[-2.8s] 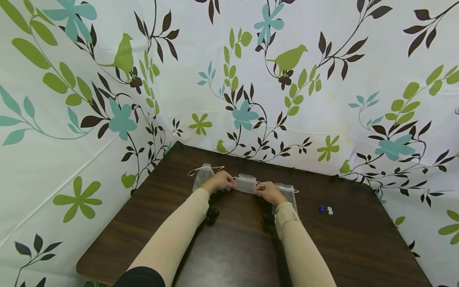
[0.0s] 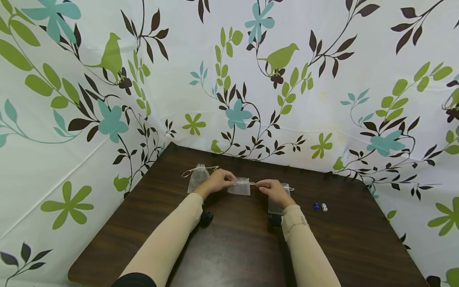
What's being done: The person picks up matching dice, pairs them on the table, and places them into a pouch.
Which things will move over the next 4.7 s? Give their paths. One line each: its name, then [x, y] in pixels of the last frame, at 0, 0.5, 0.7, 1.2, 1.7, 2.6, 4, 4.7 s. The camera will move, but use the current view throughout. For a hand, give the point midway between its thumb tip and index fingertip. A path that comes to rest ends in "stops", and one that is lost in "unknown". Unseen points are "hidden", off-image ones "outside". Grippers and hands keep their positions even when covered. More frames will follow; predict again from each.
right hand: [257, 188] [280, 189] [284, 191] [297, 194] [314, 198] [322, 210] stops

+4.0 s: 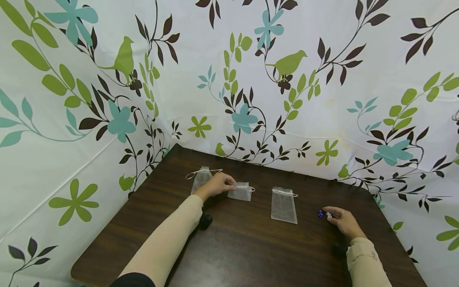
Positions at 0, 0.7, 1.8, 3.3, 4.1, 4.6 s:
pair of white dice: [328, 214] [330, 215] [325, 209] [305, 200] [296, 195] [293, 194]
right hand: [328, 218] [328, 217] [323, 210] [302, 200] [293, 196] [290, 195]

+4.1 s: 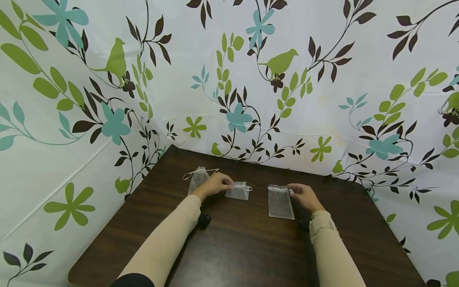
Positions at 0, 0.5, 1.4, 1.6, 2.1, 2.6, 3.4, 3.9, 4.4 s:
pair of white dice: [291, 192] [288, 191] [281, 188] [279, 189] [274, 187] [271, 186] [266, 185] [264, 184] [260, 183]
right hand: [289, 193] [285, 192] [278, 188] [276, 189] [272, 187] [268, 186] [263, 185] [260, 185] [256, 184]

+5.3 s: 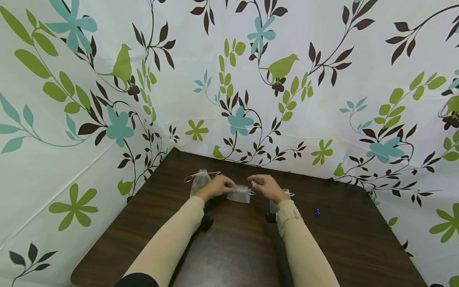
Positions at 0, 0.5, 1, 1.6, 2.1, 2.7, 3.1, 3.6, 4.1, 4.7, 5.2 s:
pair of white dice: [253, 183] [247, 183] [246, 183] [246, 184] [245, 191] [244, 199] [244, 200] [241, 199] [241, 198] [242, 195] [241, 191]
left hand: [234, 193] [234, 193] [236, 193] [237, 193] [236, 193] [236, 193] [236, 194] [236, 193] [236, 193] [237, 188] [237, 183]
right hand: [249, 184] [243, 183] [241, 184] [242, 184] [241, 185] [241, 185] [241, 185] [240, 187] [243, 191] [243, 190] [247, 187]

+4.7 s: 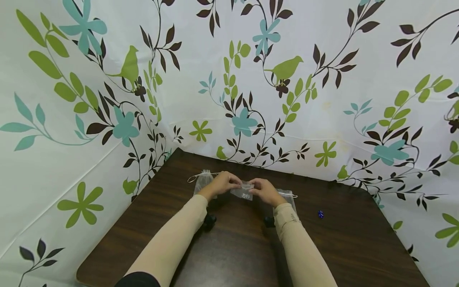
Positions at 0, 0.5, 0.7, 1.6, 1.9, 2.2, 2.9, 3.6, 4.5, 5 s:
pair of white dice: [245, 195] [245, 192] [245, 191] [246, 201] [245, 203] [245, 208] stops
left hand: [240, 189] [240, 183] [241, 182] [242, 178] [241, 175] [237, 177] [233, 182] [230, 183] [230, 181] [232, 174]
right hand: [247, 190] [250, 187] [252, 186] [256, 181] [255, 181] [255, 183] [256, 187] [259, 189] [259, 190] [267, 188]

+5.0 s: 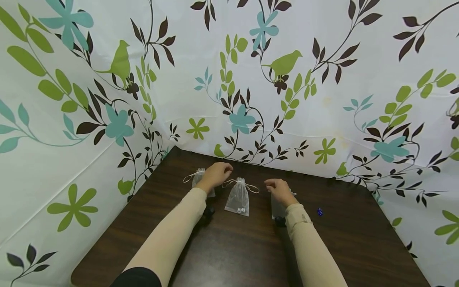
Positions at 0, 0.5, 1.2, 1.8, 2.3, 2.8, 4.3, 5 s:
sheer white drawstring pouch: [277, 206] [277, 206] [277, 206] [277, 206] [277, 206] [282, 205] [282, 203] [289, 192]
left hand: [230, 173] [245, 174] [261, 190] [261, 201] [268, 203] [269, 205] [271, 203] [275, 194]
right hand: [265, 187] [277, 186] [292, 193] [295, 207] [292, 207] [292, 207] [290, 206] [295, 193]

